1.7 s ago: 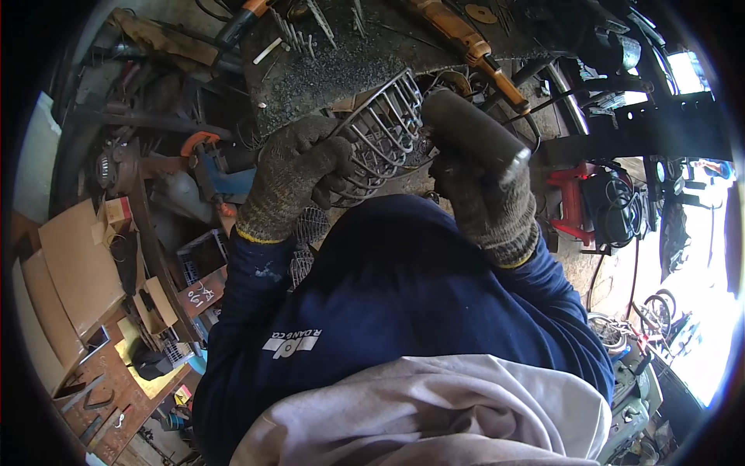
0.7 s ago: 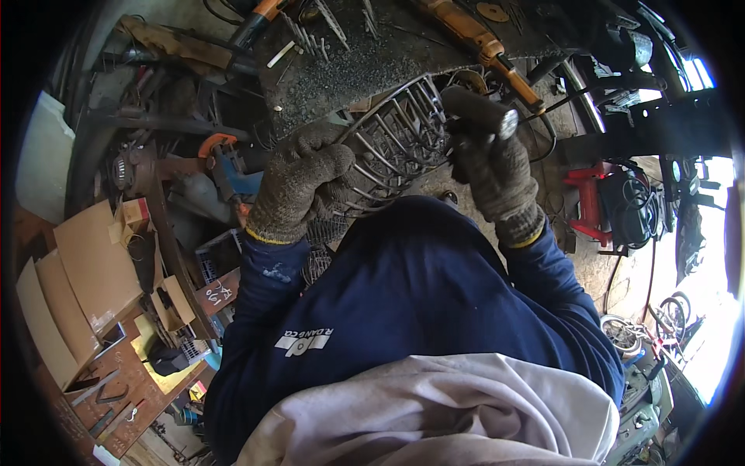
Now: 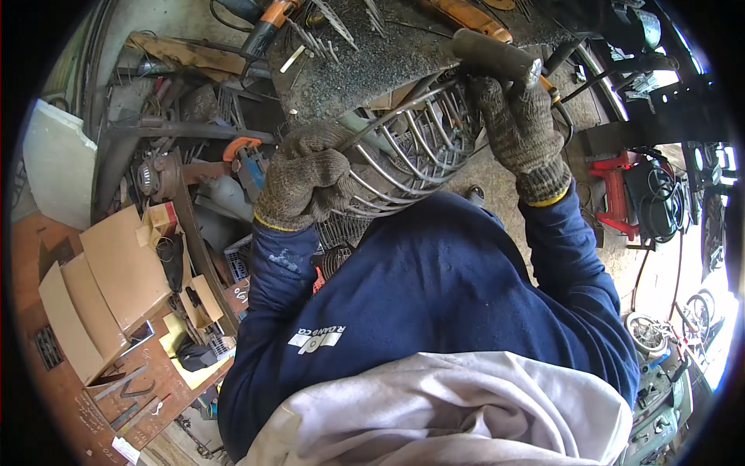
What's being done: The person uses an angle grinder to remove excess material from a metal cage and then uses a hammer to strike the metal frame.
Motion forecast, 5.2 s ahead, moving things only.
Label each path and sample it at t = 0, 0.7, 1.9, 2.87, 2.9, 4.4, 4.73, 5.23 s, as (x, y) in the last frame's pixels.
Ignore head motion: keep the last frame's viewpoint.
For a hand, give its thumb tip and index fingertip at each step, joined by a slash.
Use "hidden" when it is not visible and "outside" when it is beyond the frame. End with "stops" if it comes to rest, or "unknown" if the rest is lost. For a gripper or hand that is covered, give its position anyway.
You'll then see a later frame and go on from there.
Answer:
curved metal wire cage: (405, 151) (422, 161) (409, 143) (412, 147) (415, 145) (421, 136) (426, 136) (430, 143)
steel hammer with cylindrical head: (496, 68) (481, 75) (444, 161) (520, 104) (522, 102) (513, 143) (511, 140) (510, 156)
left hand: (330, 161)/(347, 139) (389, 160)/(391, 151) (377, 151)/(370, 141) (324, 145)/(325, 135) (321, 146)/(322, 135) (316, 127)/(343, 117) (348, 111)/(362, 110) (355, 120)/(369, 126)
right hand: (475, 82)/(468, 52) (458, 106)/(455, 76) (443, 172)/(444, 141) (500, 119)/(497, 97) (500, 120)/(496, 97) (499, 108)/(485, 113) (505, 105)/(489, 106) (504, 117)/(488, 111)

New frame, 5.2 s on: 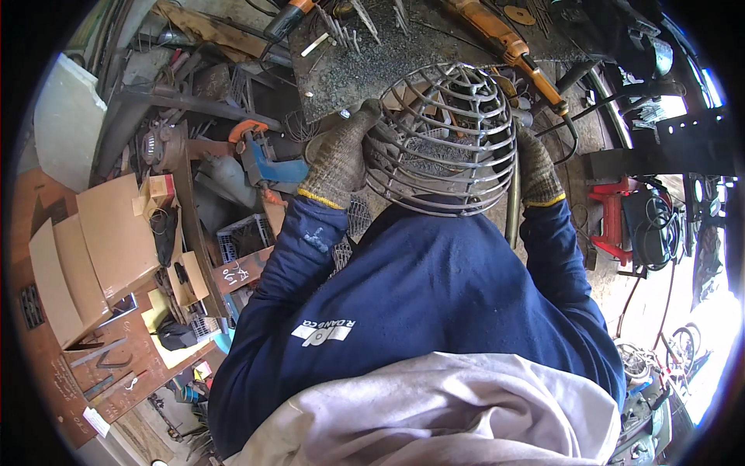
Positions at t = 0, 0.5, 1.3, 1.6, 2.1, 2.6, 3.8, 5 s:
steel hammer with cylindrical head: (516, 163) (532, 149) (552, 160) (549, 155) (547, 150) (531, 131) hidden (522, 135)
left hand: (372, 106)/(384, 114) (351, 110)/(374, 100) (382, 141)/(379, 116) (384, 151)/(390, 129) (385, 159)/(373, 119) (298, 122)/(334, 99) (365, 125)/(372, 112) (351, 99)/(369, 101)
right hand: (514, 126)/(499, 118) (530, 123)/(519, 112) (542, 141)/(529, 120) (551, 139)/(541, 117) (543, 132)/(532, 114) (511, 119)/(505, 101) (513, 107)/(488, 98) (515, 101)/(501, 94)

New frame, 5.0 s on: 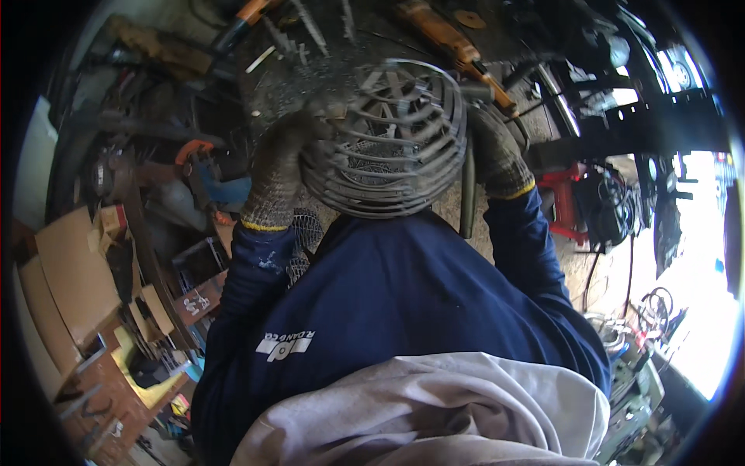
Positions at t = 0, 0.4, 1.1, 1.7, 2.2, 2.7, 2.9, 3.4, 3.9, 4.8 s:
curved metal wire cage: (387, 140) (370, 143) (376, 134) (408, 137) (423, 133) (396, 147) (364, 148) (355, 158) (352, 150) (342, 135)
steel hammer with cylindrical head: (473, 140) (477, 131) (459, 129) hidden hidden (470, 126) (465, 139) (441, 98) (436, 98) (458, 131)
left hand: (300, 120)/(318, 120) (256, 145)/(274, 125) (273, 117)/(301, 114) (304, 142)/(332, 118) (331, 143)/(349, 105) (350, 149)/(346, 123) (319, 140)/(318, 121) (295, 131)/(297, 107) (305, 143)/(317, 135) (298, 143)/(302, 135)
right hand: (465, 108)/(450, 101) (470, 101)/(452, 97) (453, 97)/(436, 103) (447, 119)/(443, 102) (435, 128)/(438, 108) (450, 126)/(447, 114) (453, 139)/(447, 122) (425, 103)/(413, 80) (410, 111)/(405, 87) (433, 160)/(443, 105)

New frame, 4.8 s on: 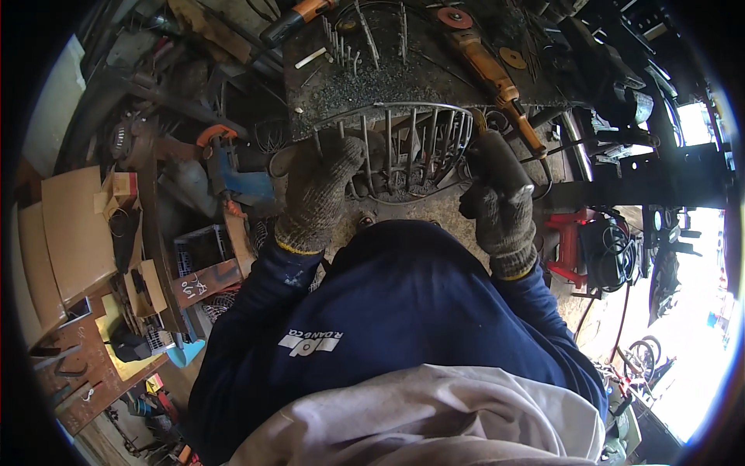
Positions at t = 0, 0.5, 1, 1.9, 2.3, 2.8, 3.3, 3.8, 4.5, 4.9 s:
curved metal wire cage: (396, 149) (398, 152) (390, 147) (384, 153) (385, 148) (391, 149) (380, 141) (397, 172) (462, 131) (440, 130)
steel hammer with cylindrical head: (501, 165) (441, 173) (444, 172) (455, 170) (486, 186) (487, 161) (467, 151) (517, 131) (500, 233) (489, 223)
left hand: (354, 148)/(355, 141) (370, 194)/(372, 168) (388, 160)/(389, 161) (356, 151)/(359, 144) (364, 160)/(367, 159) (363, 153)/(369, 152) (347, 157)/(341, 141) (329, 146)/(341, 130) (357, 123)/(403, 146) (378, 138)/(388, 118)
right hand: (476, 188)/(490, 139) (435, 200)/(443, 168) (441, 196)/(449, 176) (442, 196)/(448, 167) (443, 205)/(459, 168) (456, 192)/(466, 155) (460, 167)/(459, 158) (489, 146)/(501, 112) (476, 199)/(478, 169) (486, 203)/(479, 188)

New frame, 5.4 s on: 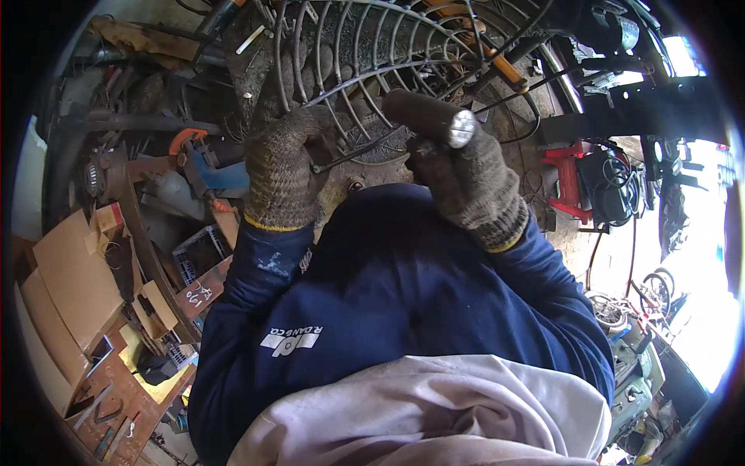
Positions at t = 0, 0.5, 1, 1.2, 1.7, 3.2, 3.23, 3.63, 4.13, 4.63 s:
curved metal wire cage: (378, 70) (352, 75) (354, 63) (365, 73) (405, 87) (434, 118) (439, 116) (448, 107) (389, 104) (326, 114)
steel hammer with cylindrical head: (428, 120) (421, 128) (419, 119) (476, 116) (508, 123) (510, 104) (514, 103) (518, 92) (487, 110) (439, 165)
left hand: (317, 112)/(306, 69) (295, 106)/(287, 76) (292, 109)/(297, 89) (287, 100)/(297, 85) (333, 101)/(359, 102) (452, 58)/(417, 46) (441, 54)/(407, 44) (413, 106)/(393, 103) (359, 103)/(341, 109) (293, 117)/(294, 111)
right hand: (425, 135)/(408, 107) (407, 152)/(416, 112) (418, 142)/(415, 110) (453, 136)/(446, 92) (474, 119)/(468, 90) (492, 95)/(479, 72) (498, 92)/(485, 72) (510, 83)/(494, 60) (478, 112)/(472, 96) (425, 168)/(431, 161)

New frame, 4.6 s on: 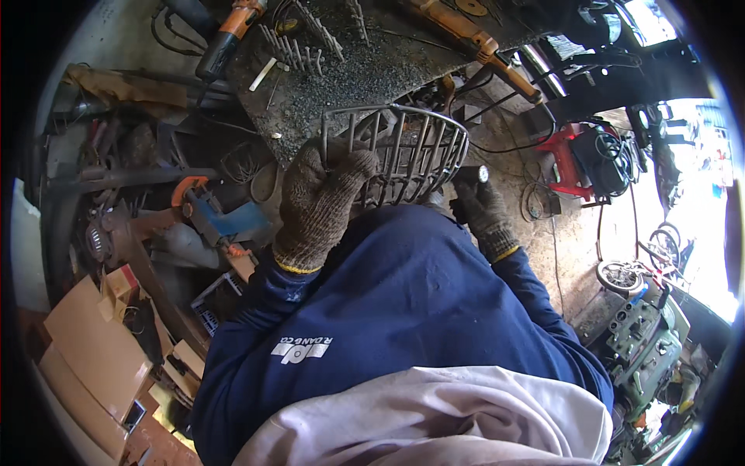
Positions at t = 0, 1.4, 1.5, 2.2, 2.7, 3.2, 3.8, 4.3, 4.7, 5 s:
curved metal wire cage: (398, 154) (373, 106) (388, 108) (402, 121) (400, 121) (398, 122) (388, 115) (379, 105) stops
steel hammer with cylindrical head: (470, 181) (516, 160) (514, 153) (521, 167) (522, 169) (523, 171) (506, 164) (488, 162) stops
left hand: (367, 160)/(359, 152) (289, 124)/(302, 102) (281, 121)/(301, 105) (298, 119)/(314, 125) (300, 127)/(309, 125) (300, 136)/(312, 131) (292, 131)/(313, 132) (292, 130)/(312, 131) (292, 134)/(311, 135) (277, 134)/(298, 132)
right hand: (460, 186)/(460, 178) (513, 148)/(502, 128) (511, 143)/(495, 117) (507, 164)/(500, 128) (509, 162)/(508, 125) (509, 166)/(507, 130) (487, 172)/(487, 121) (483, 155)/(468, 126) (480, 153)/(465, 124) (485, 158)/(466, 128)

